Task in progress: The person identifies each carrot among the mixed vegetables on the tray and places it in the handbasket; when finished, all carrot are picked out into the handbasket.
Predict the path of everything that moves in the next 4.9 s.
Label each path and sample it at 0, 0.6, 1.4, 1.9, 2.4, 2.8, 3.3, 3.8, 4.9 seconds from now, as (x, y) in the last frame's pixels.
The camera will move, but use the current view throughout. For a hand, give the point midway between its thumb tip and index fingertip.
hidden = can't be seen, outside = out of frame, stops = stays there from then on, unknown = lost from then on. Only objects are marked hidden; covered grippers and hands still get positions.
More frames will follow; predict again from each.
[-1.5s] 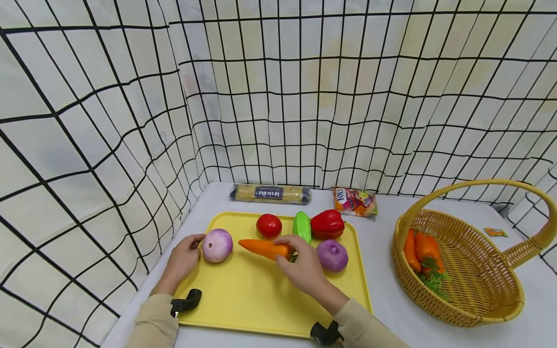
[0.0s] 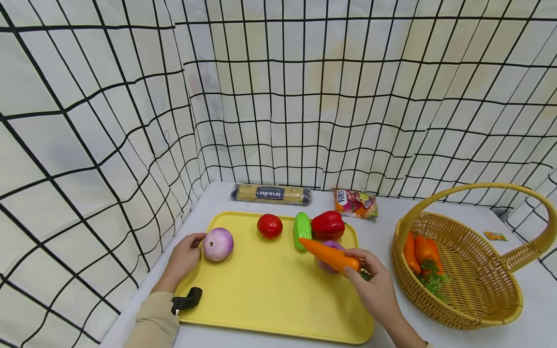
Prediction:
orange carrot with green leaves: (332, 255) (358, 249) (402, 241) (429, 245) (455, 251) (464, 248) (459, 249) (451, 255) (462, 261)
right hand: (333, 257) (367, 249) (415, 241) (446, 241) (478, 247) (481, 251) (466, 250) (460, 249) (418, 248)

